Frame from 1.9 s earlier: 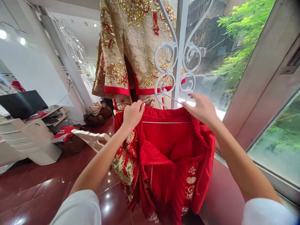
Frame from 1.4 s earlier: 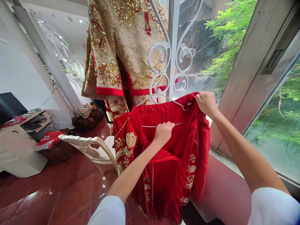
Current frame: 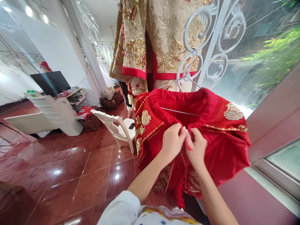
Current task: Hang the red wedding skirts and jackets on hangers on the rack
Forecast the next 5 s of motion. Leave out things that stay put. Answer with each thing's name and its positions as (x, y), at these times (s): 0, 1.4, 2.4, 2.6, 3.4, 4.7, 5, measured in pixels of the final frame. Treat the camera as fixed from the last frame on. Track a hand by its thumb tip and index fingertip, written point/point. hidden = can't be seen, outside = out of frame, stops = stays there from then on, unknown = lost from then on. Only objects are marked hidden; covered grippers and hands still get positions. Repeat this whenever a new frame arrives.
red embroidered skirt: (187, 144) (182, 141) (183, 139) (184, 138) (185, 144) (184, 147) (184, 148)
left hand: (183, 129)/(180, 137) (175, 159)/(178, 157) (164, 152)/(160, 152) (146, 153)/(146, 149) (145, 137)/(137, 141) (180, 122)/(180, 124) (183, 119)/(179, 118)
right hand: (187, 133)/(187, 137) (180, 152)/(180, 156) (175, 154)/(177, 160) (177, 155)/(177, 161) (212, 144)/(206, 144) (200, 121)/(193, 123) (190, 119)/(190, 120)

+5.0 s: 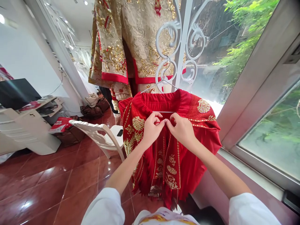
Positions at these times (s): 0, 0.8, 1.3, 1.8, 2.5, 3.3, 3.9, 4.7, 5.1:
red embroidered skirt: (169, 147) (168, 147) (169, 145) (168, 144) (167, 142) (166, 141) (169, 134) (168, 138) (168, 137)
left hand: (165, 119)/(161, 119) (167, 104)/(166, 105) (169, 109)/(170, 109) (160, 111)/(161, 112) (160, 109)/(159, 107) (161, 107)/(158, 108) (159, 135)/(158, 132) (159, 145)/(158, 141) (163, 149)/(163, 143)
right hand: (171, 119)/(171, 120) (172, 105)/(167, 105) (173, 106)/(168, 109) (181, 108)/(179, 110) (179, 118)/(179, 117) (190, 102)/(194, 111) (190, 126)/(192, 126) (174, 143)/(173, 143) (172, 144)/(170, 144)

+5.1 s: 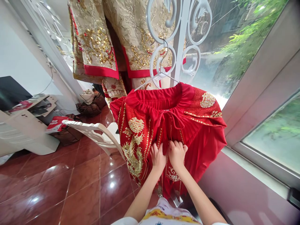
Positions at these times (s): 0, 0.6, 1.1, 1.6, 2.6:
red embroidered skirt: (168, 136) (168, 135) (168, 135) (165, 140) (162, 146)
left hand: (163, 149)/(162, 143) (163, 151)/(163, 153) (165, 154)/(165, 153) (164, 151)/(165, 152) (137, 88)/(136, 86)
right hand: (171, 144)/(169, 144) (170, 148)/(170, 152) (167, 150)/(167, 155) (164, 122)/(166, 126) (188, 81)/(182, 81)

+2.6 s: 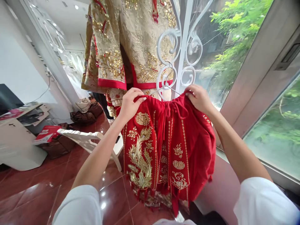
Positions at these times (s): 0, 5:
red embroidered skirt: (169, 150) (176, 151)
left hand: (146, 99)/(145, 97) (154, 99)/(153, 102)
right hand: (189, 93)/(183, 93) (172, 78)/(164, 78)

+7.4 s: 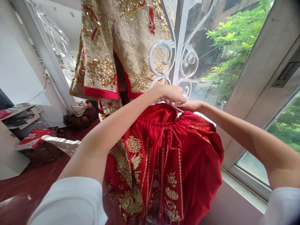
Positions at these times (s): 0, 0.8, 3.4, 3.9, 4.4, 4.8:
red jacket with gold embroidery: (157, 116) (164, 115) (197, 122) (162, 154) (162, 152) (162, 150)
left hand: (180, 105)/(179, 105) (180, 96)/(182, 97) (195, 93)/(190, 97) (205, 109)/(208, 105) (195, 123)/(199, 114) (195, 120)/(199, 115)

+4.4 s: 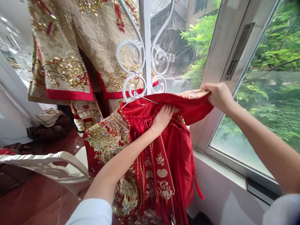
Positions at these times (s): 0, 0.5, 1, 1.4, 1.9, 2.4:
red jacket with gold embroidery: (145, 147) (145, 145) (145, 152) (144, 153) (140, 154) (148, 158)
left hand: (171, 116)/(175, 107) (172, 113)/(175, 109) (163, 132)/(171, 134) (184, 160)/(188, 156) (166, 147)/(171, 146) (144, 136)/(154, 135)

